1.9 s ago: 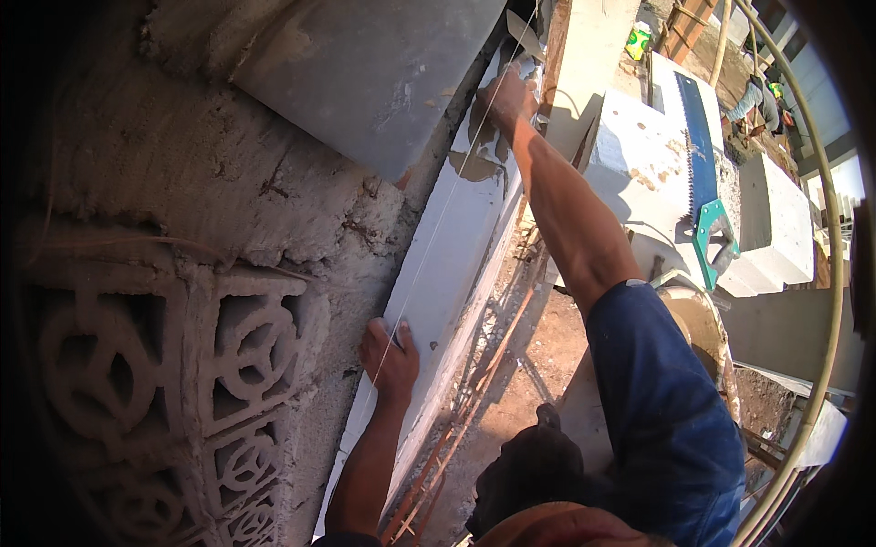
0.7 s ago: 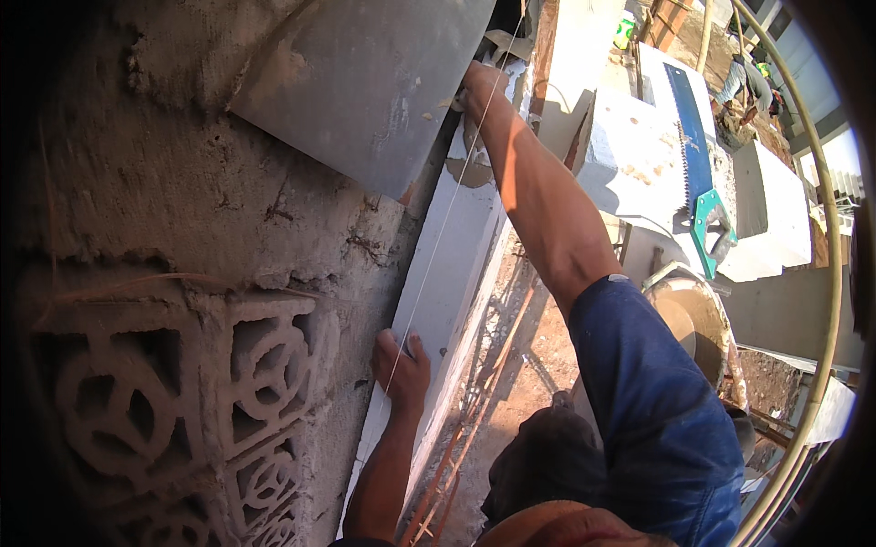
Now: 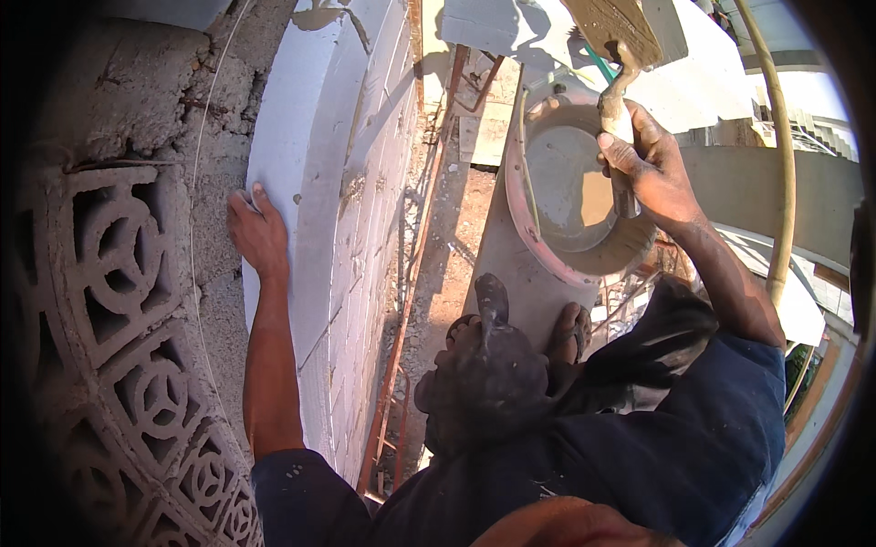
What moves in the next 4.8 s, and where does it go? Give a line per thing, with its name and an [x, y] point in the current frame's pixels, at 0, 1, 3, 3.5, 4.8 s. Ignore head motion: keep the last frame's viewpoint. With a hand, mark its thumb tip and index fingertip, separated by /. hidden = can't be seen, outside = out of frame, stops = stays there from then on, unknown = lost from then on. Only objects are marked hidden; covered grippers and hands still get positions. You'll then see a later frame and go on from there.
wooden-handled trowel: [620, 66] [456, 12] [618, 205] [581, 237] [354, 88]
left hand: [258, 185]/[246, 197] [266, 222]/[245, 221] [264, 213]/[250, 211] [251, 309]/[238, 297] [265, 303]/[247, 292]
right hand: [601, 134]/[600, 107] [520, 21]/[481, 22] [644, 245]/[655, 234] [640, 271]/[605, 257] [387, 142]/[383, 104]

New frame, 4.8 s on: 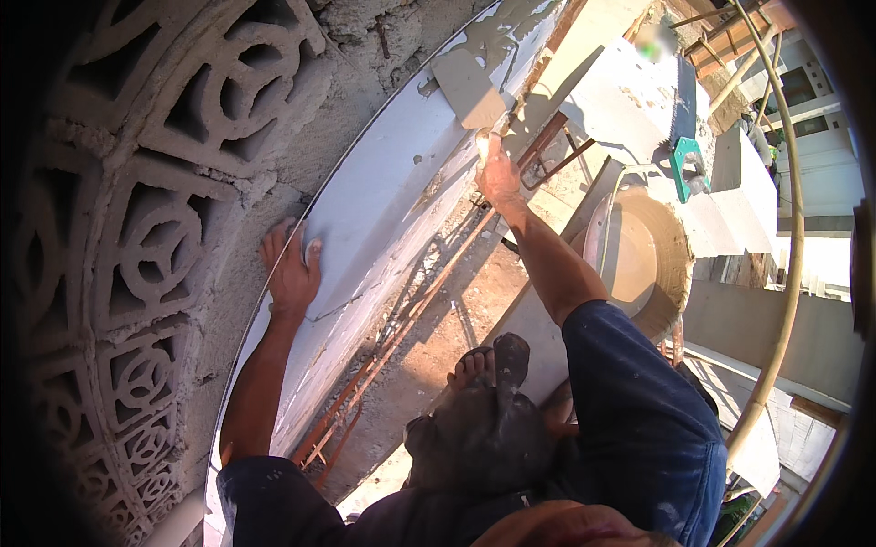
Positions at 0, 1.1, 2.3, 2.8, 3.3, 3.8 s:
wooden-handled trowel: [480, 109] [678, 306] [499, 58] [676, 256] [694, 282] [478, 76]
right hand: [483, 168]/[496, 135] [696, 327]/[690, 325] [520, 71]/[505, 48] [702, 294]/[700, 274] [727, 306]/[716, 304] [502, 88]/[492, 70]

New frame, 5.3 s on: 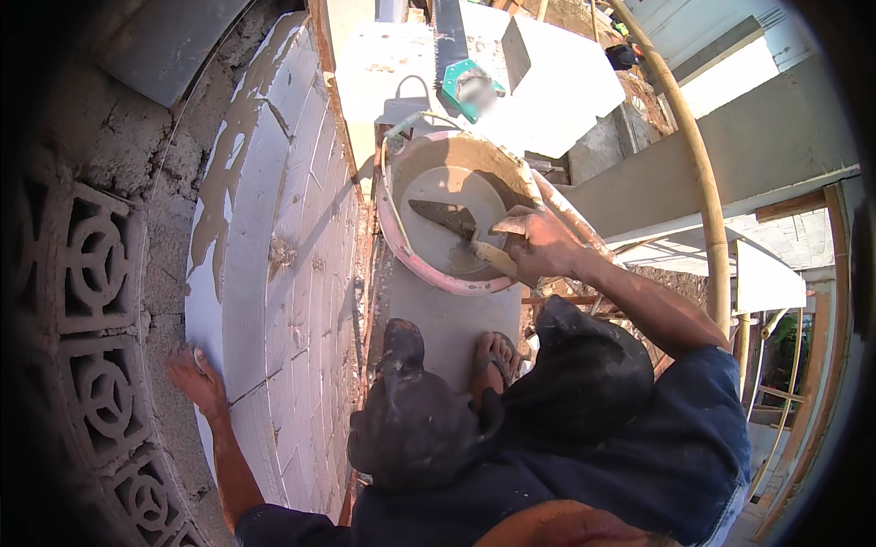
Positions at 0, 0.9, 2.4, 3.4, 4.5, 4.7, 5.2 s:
wooden-handled trowel: [468, 235] [491, 238] stops
blue hand saw with teal handle: [453, 48] [453, 48] [453, 48] [453, 48] [467, 64] [503, 77] [502, 173]
short white concrete block: [558, 68] [553, 87] [596, 59] [492, 38] hidden hidden [483, 25]
left hand: [196, 352]/[185, 345] [515, 76]/[490, 73] [514, 97]/[512, 75] [525, 99]/[525, 74] [383, 96]/[379, 96] [322, 140]/[324, 146] [302, 135]/[306, 140]
right hand: [509, 238]/[494, 218] [604, 78]/[593, 88] [649, 79]/[634, 84] [508, 50]/[504, 57] [504, 91]/[501, 94] [554, 92]/[550, 100] [533, 161]/[538, 173]

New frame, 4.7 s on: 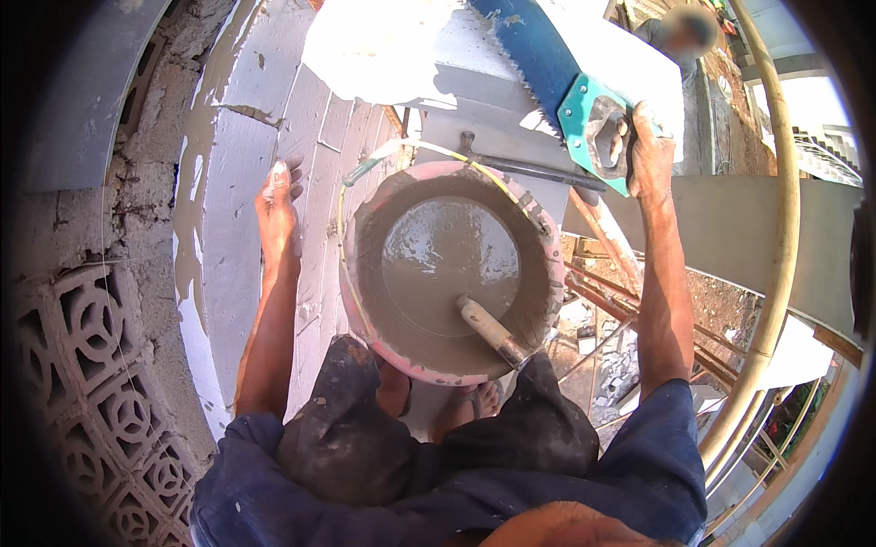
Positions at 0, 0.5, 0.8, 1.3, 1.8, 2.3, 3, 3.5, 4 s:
blue hand saw with teal handle: [550, 71] [534, 197] [486, 175] [489, 179] [485, 185] stops
long white concrete block: [486, 62] [486, 62] [486, 62] [486, 62] [486, 62] [504, 68] [509, 67] [554, 100] [737, 99]
left hand: [281, 167]/[294, 161] [264, 151]/[277, 148] [300, 126]/[307, 130] [293, 120]/[300, 122] [291, 68]/[288, 73] [323, 44]/[307, 46] [327, 44]/[309, 46] [383, 44]/[341, 54] [499, 36]/[459, 47]
right hand: [629, 104]/[622, 113] [582, 180]/[586, 192] [572, 201]/[590, 190] [581, 201]/[597, 193] [704, 146]/[678, 141] [692, 111]/[654, 98] [671, 140]/[654, 133] [736, 233]/[719, 218] unknown

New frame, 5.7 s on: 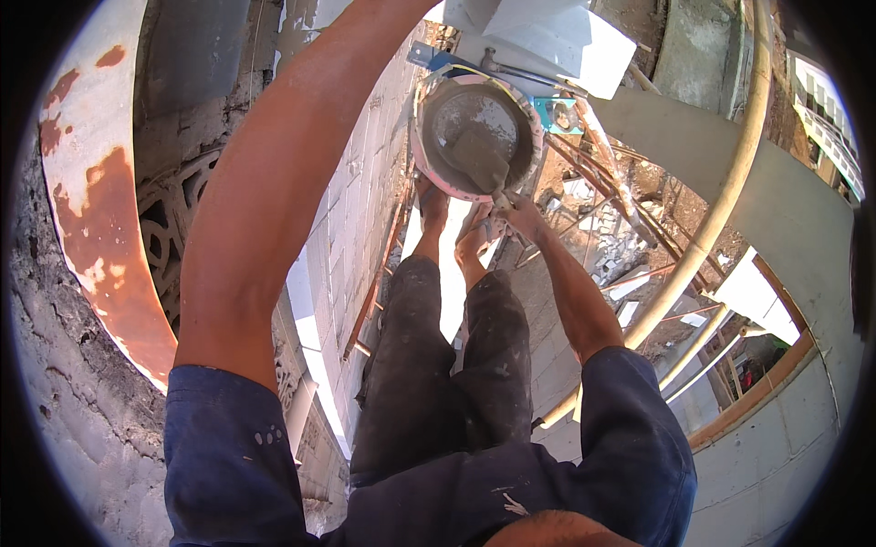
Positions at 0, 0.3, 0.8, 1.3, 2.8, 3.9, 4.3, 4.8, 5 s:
wooden-handled trowel: [490, 175] [513, 221] hidden outside [778, 80] hidden hidden [626, 126] [512, 128]
right hand: [499, 209]/[499, 192] [538, 264]/[524, 260] [702, 45]/[717, 6] [646, 43]/[689, 23] [811, 178]/[763, 147] unknown

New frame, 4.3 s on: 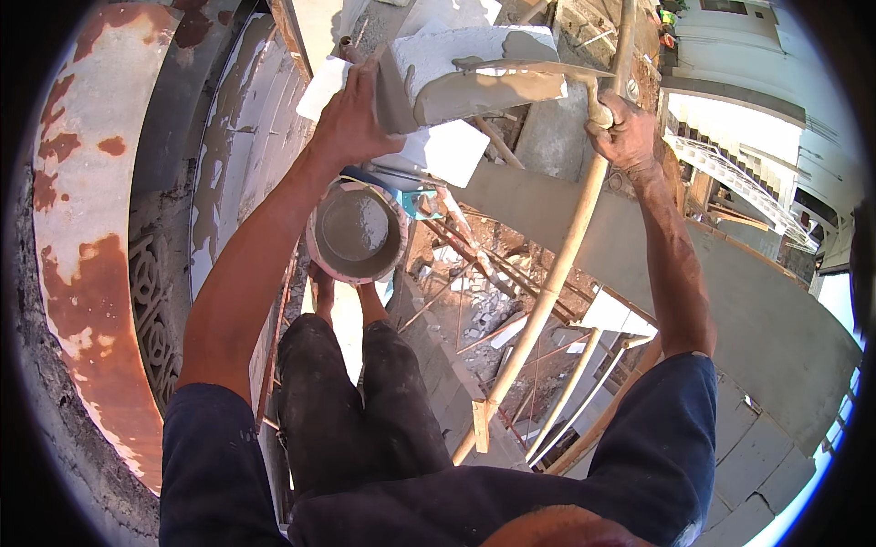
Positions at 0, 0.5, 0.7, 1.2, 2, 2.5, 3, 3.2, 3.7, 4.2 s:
wooden-handled trowel: [571, 74] [459, 227] [383, 225] [378, 227] [370, 231] stops
long white concrete block: [465, 79] [463, 76] [465, 75] [446, 92] [439, 95] [431, 87] [436, 86] [426, 92] [351, 125] [225, 215]
left hand: [396, 137]/[372, 58] [402, 138]/[370, 57] [415, 141]/[385, 59] [403, 127]/[379, 67] [297, 360]/[296, 359] [302, 336]/[297, 330] [310, 336]/[301, 330] [308, 277]/[293, 262] [316, 220]/[285, 160] [241, 278]/[191, 238]
right hand: [592, 121]/[599, 104] [479, 253]/[481, 242] [413, 258]/[414, 249] [360, 97]/[351, 85] [422, 122]/[390, 87] [425, 128]/[382, 87] [432, 122]/[393, 96] [441, 117]/[395, 93] [414, 110]/[338, 110] [268, 140]/[201, 187]

